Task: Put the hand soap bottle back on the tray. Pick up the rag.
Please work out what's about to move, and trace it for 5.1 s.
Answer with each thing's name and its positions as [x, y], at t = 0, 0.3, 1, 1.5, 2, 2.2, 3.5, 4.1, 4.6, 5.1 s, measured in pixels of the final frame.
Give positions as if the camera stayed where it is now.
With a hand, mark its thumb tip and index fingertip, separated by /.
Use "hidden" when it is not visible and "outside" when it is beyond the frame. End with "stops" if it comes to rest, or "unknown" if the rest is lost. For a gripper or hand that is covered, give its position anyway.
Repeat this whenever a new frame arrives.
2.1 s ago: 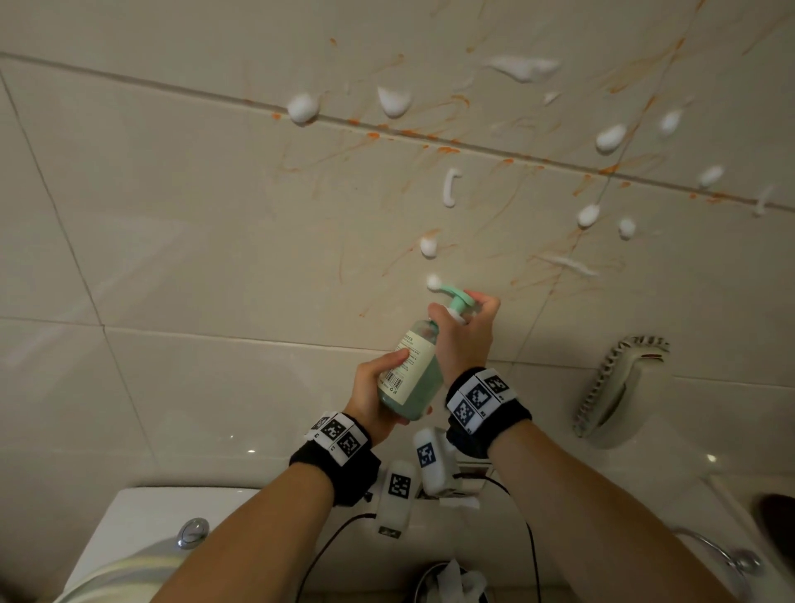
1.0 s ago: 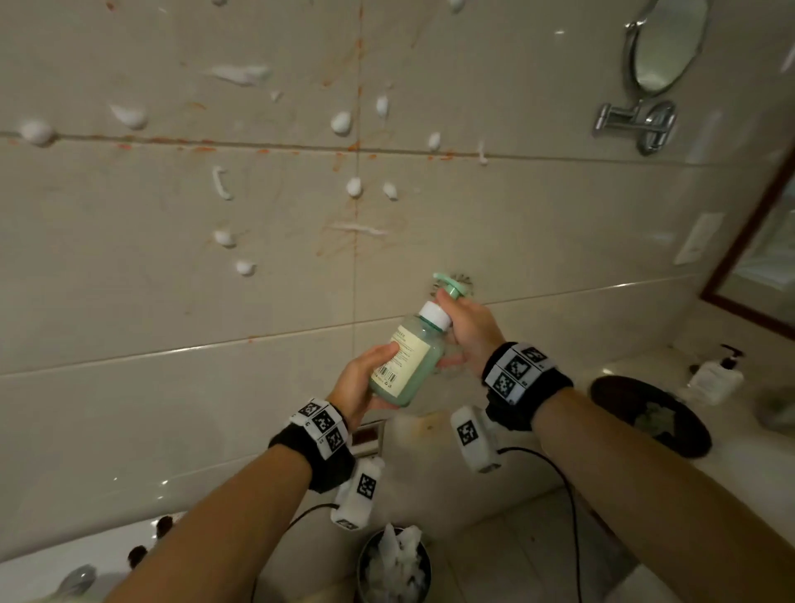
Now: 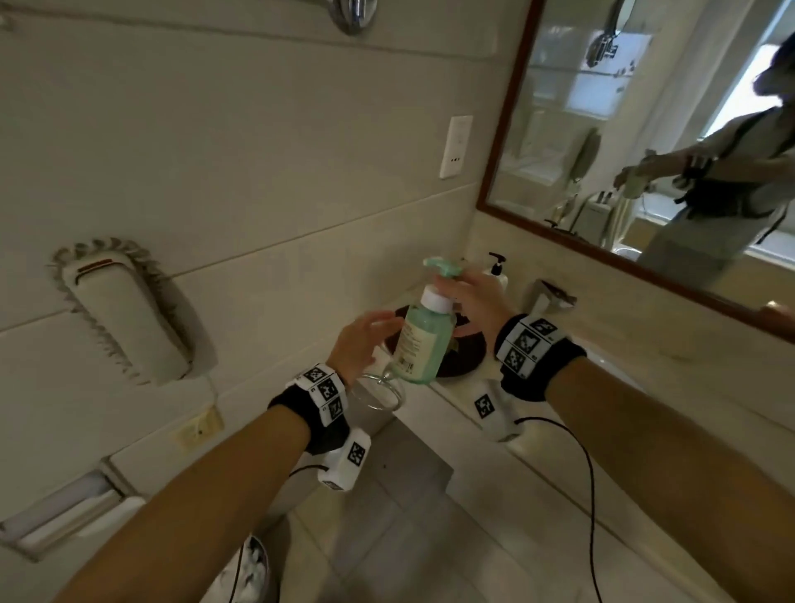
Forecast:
green hand soap pump bottle: [426, 334] [450, 316] [446, 294] [431, 298] stops
olive green rag: [441, 342] [441, 342] [441, 342] [441, 342] [441, 342] [441, 342] [429, 334] [385, 314] [319, 348] [88, 418]
left hand: [401, 321]/[399, 316] [411, 286]/[403, 281] [426, 276]/[419, 274] [426, 285]/[417, 284] [430, 287]/[418, 289] [429, 286]/[417, 290] [422, 321]/[419, 314] [371, 319]/[374, 299] [256, 329]/[257, 309] outside
right hand: [435, 278]/[433, 277] [452, 272]/[452, 268] [452, 264]/[452, 260] [439, 273]/[439, 271] [430, 280]/[429, 278] [428, 280]/[427, 280] [438, 319]/[434, 321] [400, 290]/[399, 293] [363, 314]/[357, 318] [228, 353]/[226, 361]

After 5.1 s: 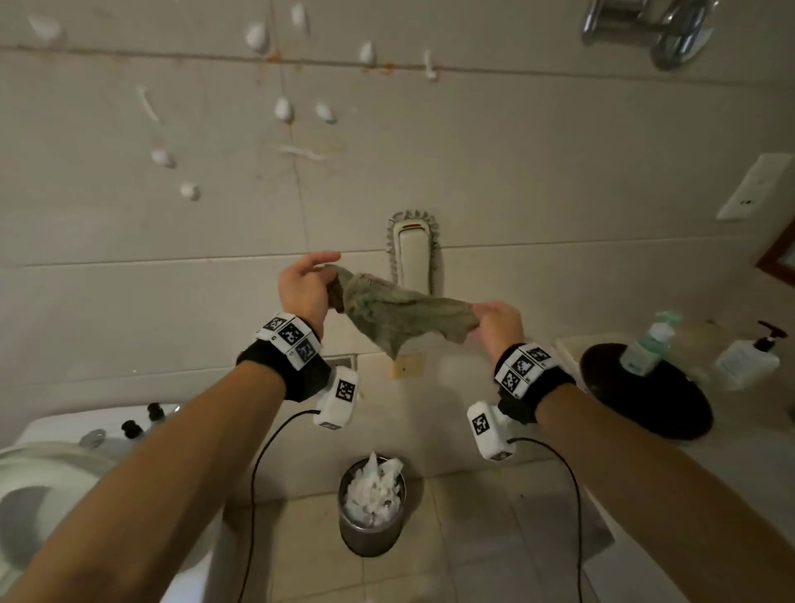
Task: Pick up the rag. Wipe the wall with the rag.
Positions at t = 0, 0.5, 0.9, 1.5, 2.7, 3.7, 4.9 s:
olive green rag: [397, 312] [248, 273] [216, 250] [169, 228] [100, 190] [106, 214] [133, 176]
left hand: [332, 279]/[343, 260] [215, 281]/[213, 294] [175, 245]/[175, 243] [121, 164]/[115, 169] [61, 120]/[74, 143] [64, 174]/[65, 161] [65, 113]/[76, 142]
right hand: [474, 310]/[469, 316] [284, 186]/[282, 192] [272, 157]/[267, 171] [224, 163]/[284, 169] [166, 200]/[164, 194] [157, 146]/[148, 154] [134, 114]/[125, 124]

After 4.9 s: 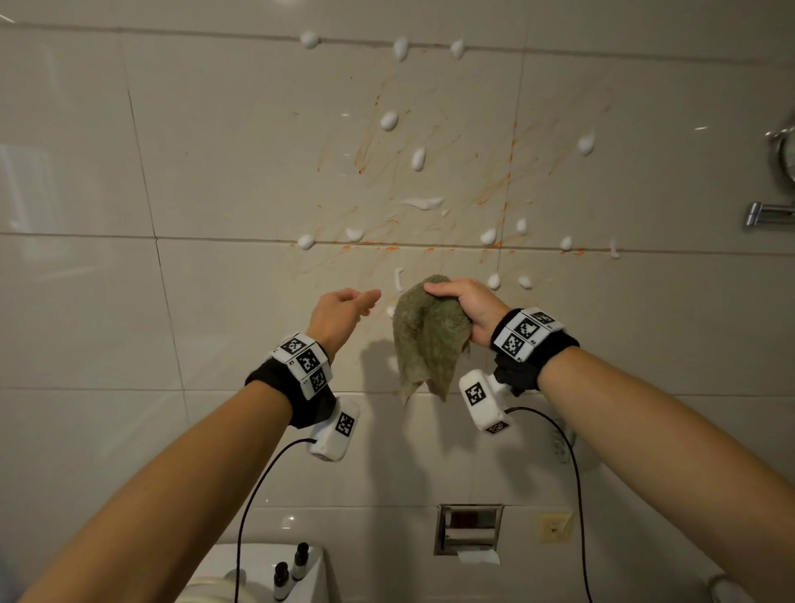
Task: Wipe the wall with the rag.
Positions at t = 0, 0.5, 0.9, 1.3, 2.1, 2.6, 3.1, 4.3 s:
olive green rag: [430, 333] [413, 336] [422, 337] [436, 348] [425, 309] [462, 243] [582, 161] [587, 168]
left hand: [378, 288]/[371, 305] [403, 306]/[404, 311] [411, 301]/[417, 307] [428, 326]/[427, 328] [415, 291]/[426, 275] [422, 202]/[418, 186] [514, 149]/[500, 112] [532, 123]/[531, 90]
right hand: [425, 288]/[416, 295] [425, 288]/[414, 290] [443, 277]/[433, 291] [458, 278]/[455, 291] [427, 283]/[427, 297] [465, 228]/[466, 237] [595, 135]/[593, 157] [562, 185]/[557, 156]

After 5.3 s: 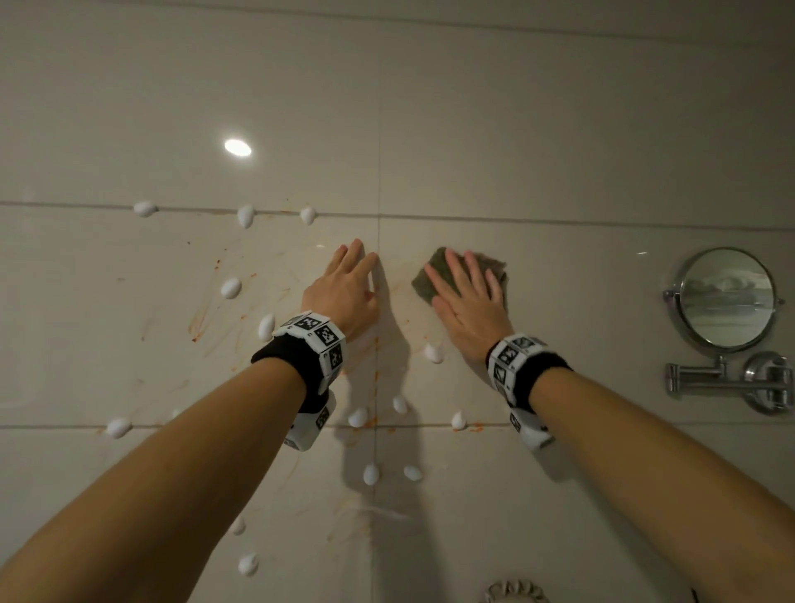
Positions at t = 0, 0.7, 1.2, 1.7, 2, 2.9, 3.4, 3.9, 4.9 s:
olive green rag: [457, 275] [411, 331] [417, 344] [415, 271] [412, 352] [428, 419] [447, 408] [520, 412] [518, 435]
left hand: [366, 288]/[373, 248] [344, 312]/[357, 269] [343, 319]/[356, 277] [341, 328]/[353, 275] [347, 344]/[356, 297] [358, 388]/[377, 337] [386, 402]/[403, 349] [390, 399]/[413, 353] [368, 411]/[397, 363]
right hand: [438, 299]/[428, 268] [399, 367]/[383, 345] [394, 377]/[384, 344] [395, 294]/[388, 262] [391, 385]/[379, 353] [409, 459]/[394, 426] [426, 440]/[415, 401] [497, 429]/[501, 392] [499, 450]/[501, 419]

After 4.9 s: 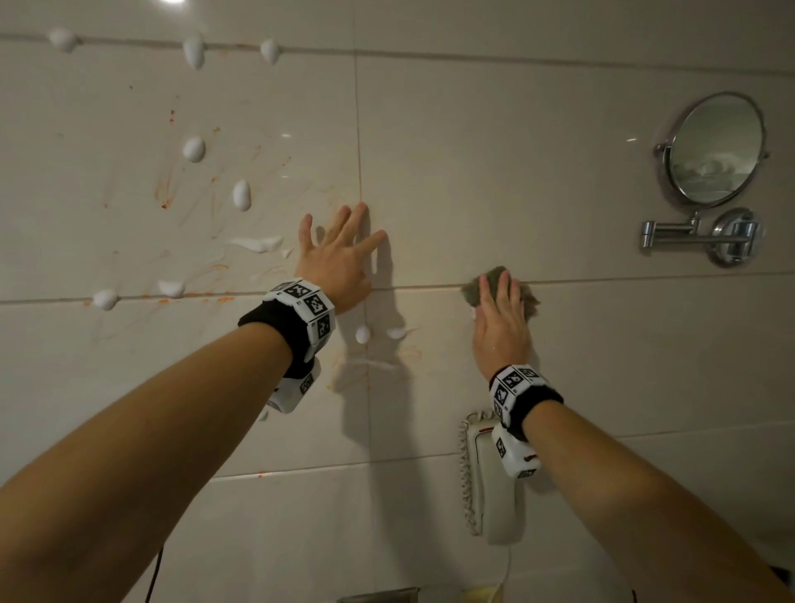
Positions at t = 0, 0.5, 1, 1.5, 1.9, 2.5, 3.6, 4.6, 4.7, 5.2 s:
olive green rag: [499, 293] [367, 292] [370, 224] [349, 183] [338, 235] [297, 212] [273, 110] [186, 66] [226, 71] [261, 64]
left hand: [358, 273]/[384, 227] [312, 265]/[340, 217] [274, 240]/[301, 186] [272, 221]/[264, 162] [256, 212]/[244, 149] [214, 188]/[190, 120] [162, 163]/[117, 96] [105, 143]/[83, 98] [112, 148]/[87, 98] [90, 152]/[73, 97]
right hand: [481, 307]/[484, 281] [357, 322]/[342, 290] [354, 251]/[345, 215] [336, 210]/[319, 172] [330, 264]/[303, 227] [290, 246]/[262, 204] [254, 133]/[250, 88] [167, 89]/[157, 40] [205, 96]/[200, 49] [243, 86]/[245, 48]

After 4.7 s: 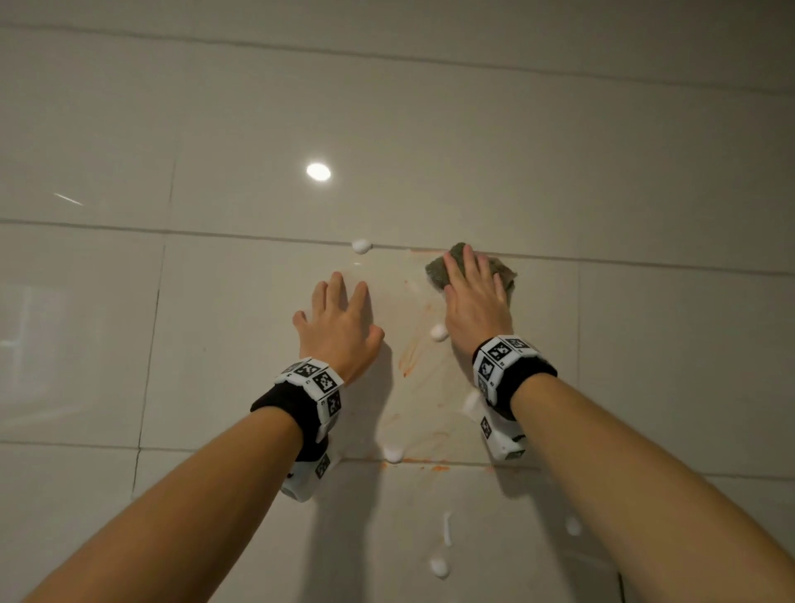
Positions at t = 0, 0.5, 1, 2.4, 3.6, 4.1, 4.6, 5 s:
olive green rag: [470, 270] [498, 266] [390, 222] [515, 270] [515, 264] [536, 258] [385, 249] [345, 282]
left hand: [374, 326]/[361, 285] [357, 328]/[351, 285] [321, 328]/[305, 278] [380, 322]/[367, 280] [371, 315]/[366, 270] [375, 308]/[370, 267] [309, 313]/[300, 279] [291, 334]/[282, 286]
right hand: [450, 287]/[448, 253] [482, 281]/[482, 252] [374, 233]/[373, 204] [508, 288]/[491, 251] [516, 294]/[503, 265] [535, 273]/[527, 255] [386, 263]/[376, 247] [346, 312]/[327, 299]

